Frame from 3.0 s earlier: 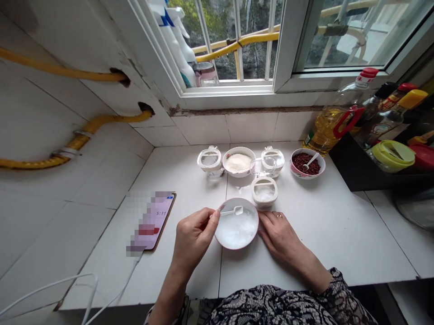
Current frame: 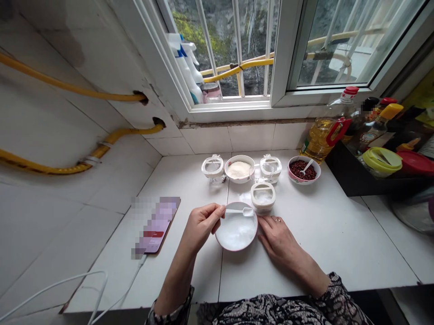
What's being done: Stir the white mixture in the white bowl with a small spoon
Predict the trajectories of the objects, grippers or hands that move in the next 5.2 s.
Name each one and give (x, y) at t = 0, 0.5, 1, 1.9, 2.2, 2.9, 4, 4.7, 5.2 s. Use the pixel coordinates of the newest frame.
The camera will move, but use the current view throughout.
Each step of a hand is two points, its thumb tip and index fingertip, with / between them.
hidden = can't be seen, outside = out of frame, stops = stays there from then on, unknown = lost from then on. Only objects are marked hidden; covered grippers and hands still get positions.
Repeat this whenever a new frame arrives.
small white plastic spoon: (237, 211) (250, 200) (238, 221) (236, 207) (254, 200) (235, 221) (237, 215) (239, 202) (242, 220)
left hand: (227, 206)/(223, 222) (243, 205)/(243, 208) (230, 218)/(223, 236) (225, 205)/(223, 221) (250, 201)/(247, 208) (225, 219)/(221, 235) (226, 212)/(223, 227) (228, 205)/(229, 216) (234, 216)/(228, 232)

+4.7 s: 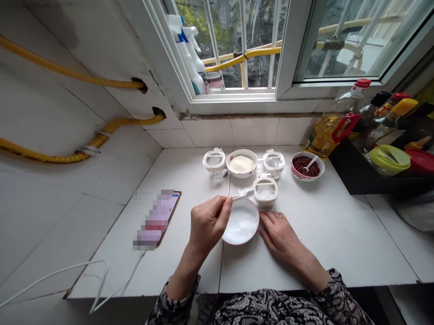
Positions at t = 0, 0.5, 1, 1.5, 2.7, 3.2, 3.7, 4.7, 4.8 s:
small white plastic spoon: (241, 197) (244, 215) (241, 212) (237, 211) (242, 214) (244, 213) (238, 211) (234, 210) (238, 214)
left hand: (230, 199)/(230, 211) (235, 210)/(229, 226) (234, 208)/(227, 226) (226, 206)/(222, 221) (237, 211)/(226, 228) (237, 208)/(231, 226) (229, 206)/(223, 223) (224, 209)/(222, 223) (229, 212)/(224, 228)

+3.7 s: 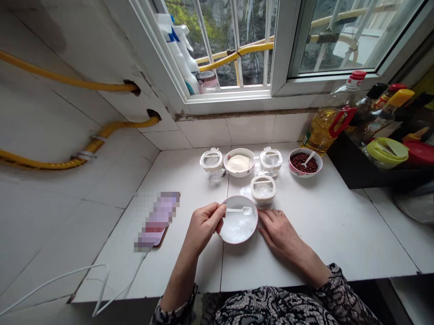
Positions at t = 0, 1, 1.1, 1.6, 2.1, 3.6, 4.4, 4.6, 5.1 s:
left hand: (227, 206)/(222, 222) (223, 209)/(221, 223) (228, 211)/(224, 227) (234, 209)/(232, 228) (229, 207)/(227, 223) (223, 204)/(222, 219) (224, 207)/(221, 223) (229, 212)/(221, 228) (230, 208)/(221, 226)

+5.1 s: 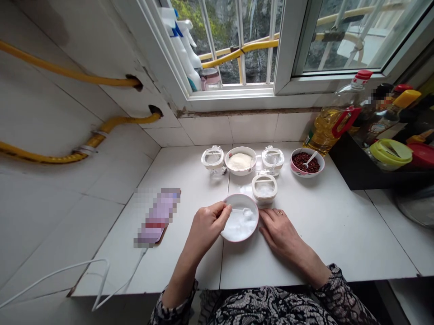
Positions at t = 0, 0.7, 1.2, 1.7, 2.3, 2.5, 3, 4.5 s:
small white plastic spoon: (239, 211) (241, 210) (241, 217) (239, 199) (248, 191) (238, 205) (240, 214) (253, 190)
left hand: (231, 206)/(221, 224) (233, 208)/(224, 225) (235, 212)/(228, 230) (228, 195)/(225, 211) (232, 194)/(234, 205) (228, 203)/(225, 218) (232, 210)/(228, 225) (244, 194)/(244, 199)

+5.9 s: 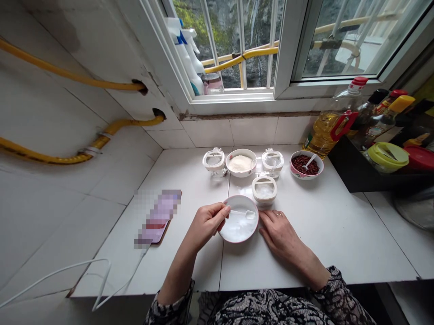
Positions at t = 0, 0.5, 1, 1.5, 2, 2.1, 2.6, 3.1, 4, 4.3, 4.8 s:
small white plastic spoon: (239, 212) (238, 197) (245, 187) (239, 212) (241, 215) (242, 215) (239, 212) (243, 195) (233, 208) (243, 212) (242, 213)
left hand: (232, 207)/(225, 222) (229, 194)/(227, 208) (235, 192)/(237, 198) (232, 207)/(222, 223) (233, 211)/(230, 226) (234, 211)/(230, 226) (231, 207)/(224, 222) (231, 191)/(230, 204) (225, 204)/(219, 220) (237, 209)/(231, 222) (237, 208)/(230, 224)

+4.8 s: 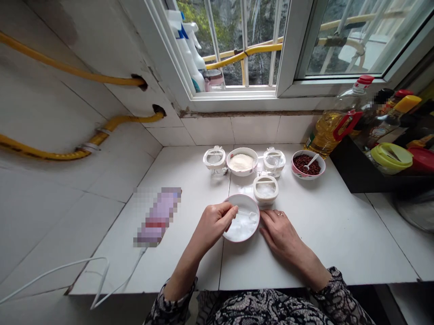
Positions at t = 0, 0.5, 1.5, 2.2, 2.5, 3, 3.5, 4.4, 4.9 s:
small white plastic spoon: (243, 212) (240, 210) (252, 190) (246, 215) (236, 210) (242, 215) (240, 214) (240, 215) (243, 189)
left hand: (238, 207)/(230, 223) (232, 205)/(224, 221) (246, 194)/(245, 196) (242, 210)/(232, 226) (230, 206)/(224, 223) (235, 212)/(228, 228) (233, 210)/(227, 228) (232, 210)/(226, 226) (232, 188)/(231, 202)

